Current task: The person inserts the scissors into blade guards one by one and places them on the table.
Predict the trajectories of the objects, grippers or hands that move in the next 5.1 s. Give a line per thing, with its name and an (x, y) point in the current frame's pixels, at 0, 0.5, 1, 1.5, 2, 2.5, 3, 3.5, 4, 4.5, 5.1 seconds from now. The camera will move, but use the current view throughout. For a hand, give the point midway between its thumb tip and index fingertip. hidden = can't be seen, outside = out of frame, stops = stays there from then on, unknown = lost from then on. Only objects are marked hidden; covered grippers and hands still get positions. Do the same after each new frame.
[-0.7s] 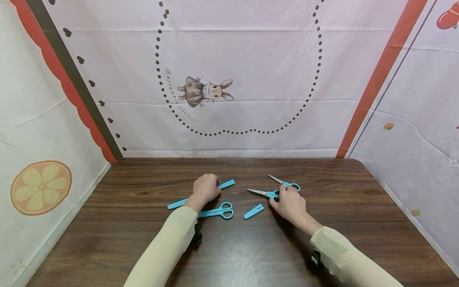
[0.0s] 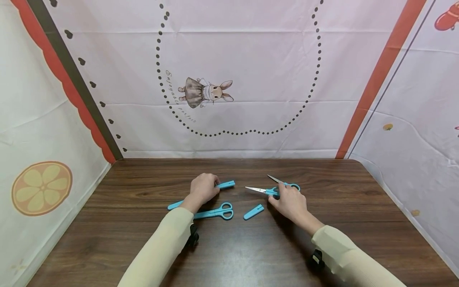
light blue blade guard: (224, 186) (227, 186) (227, 188) (228, 191) (229, 192) stops
blue-handled scissors: (265, 191) (265, 190) (263, 190) (259, 192) (257, 192) (255, 193) (251, 194) stops
left hand: (216, 187) (218, 187) (217, 189) (219, 192) (220, 194) stops
right hand: (272, 193) (271, 191) (269, 190) (265, 191) (263, 191) (261, 192) (257, 193) stops

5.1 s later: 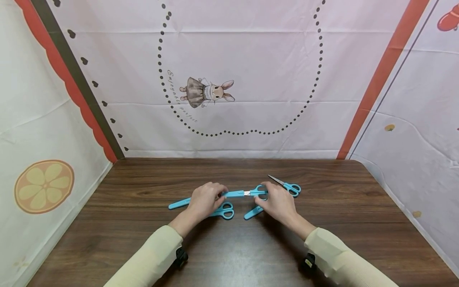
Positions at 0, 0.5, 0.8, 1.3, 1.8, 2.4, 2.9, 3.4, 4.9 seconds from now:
blue-handled scissors: (250, 193) (249, 193) (248, 193) (248, 194) (246, 193) (246, 193) (244, 193) (243, 192) (242, 186)
left hand: (224, 196) (224, 196) (224, 196) (225, 196) (227, 195) (227, 196) (225, 195) (223, 193) (222, 186)
right hand: (256, 191) (255, 191) (254, 191) (253, 191) (251, 191) (250, 191) (248, 192) (247, 191) (246, 186)

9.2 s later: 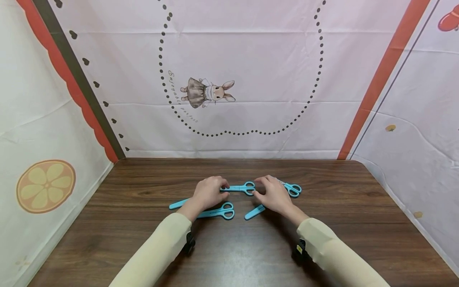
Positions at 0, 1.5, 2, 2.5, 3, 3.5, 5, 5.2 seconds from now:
light blue blade guard: (255, 212) (255, 212) (255, 212) (255, 212) (255, 211) (256, 212) (246, 200) (242, 198)
blue-handled scissors: (286, 185) (286, 185) (286, 185) (285, 185) (285, 185) (286, 184) (279, 186) (276, 187)
left hand: (226, 192) (249, 208) (251, 214) (249, 217) (248, 217) (246, 216) (239, 202) (236, 200)
right hand: (252, 187) (285, 182) (289, 187) (290, 189) (290, 190) (293, 188) (284, 187) (281, 188)

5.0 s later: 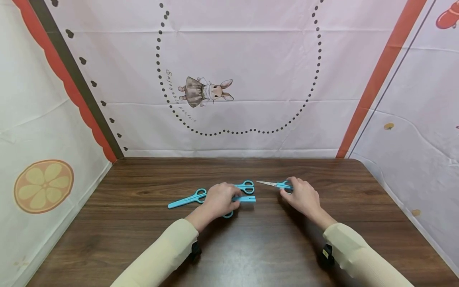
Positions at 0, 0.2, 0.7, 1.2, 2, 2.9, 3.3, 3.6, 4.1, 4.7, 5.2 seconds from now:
light blue blade guard: (245, 199) (241, 197) (233, 194) (228, 195) (228, 196) (230, 196) (230, 196) (230, 194) (231, 195) (234, 196) (235, 196)
blue-handled scissors: (278, 185) (275, 186) (268, 190) (260, 195) (254, 196) (249, 196) stops
left hand: (238, 201) (234, 199) (226, 196) (221, 196) (221, 199) (224, 198) (224, 197) (224, 196) (225, 197) (228, 197) (229, 198)
right hand: (282, 186) (280, 187) (273, 191) (266, 195) (259, 195) (253, 196) (252, 194) stops

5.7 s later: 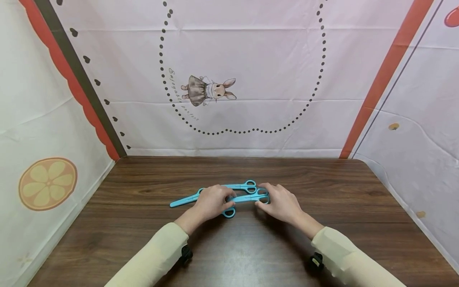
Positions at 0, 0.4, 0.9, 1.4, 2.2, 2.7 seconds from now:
light blue blade guard: (240, 199) (246, 200) (253, 202) (258, 203) stops
blue-handled scissors: (252, 198) (256, 198) (264, 200) (268, 201) stops
left hand: (233, 202) (238, 202) (246, 204) (250, 205) stops
right hand: (255, 196) (261, 197) (268, 198) (273, 199) stops

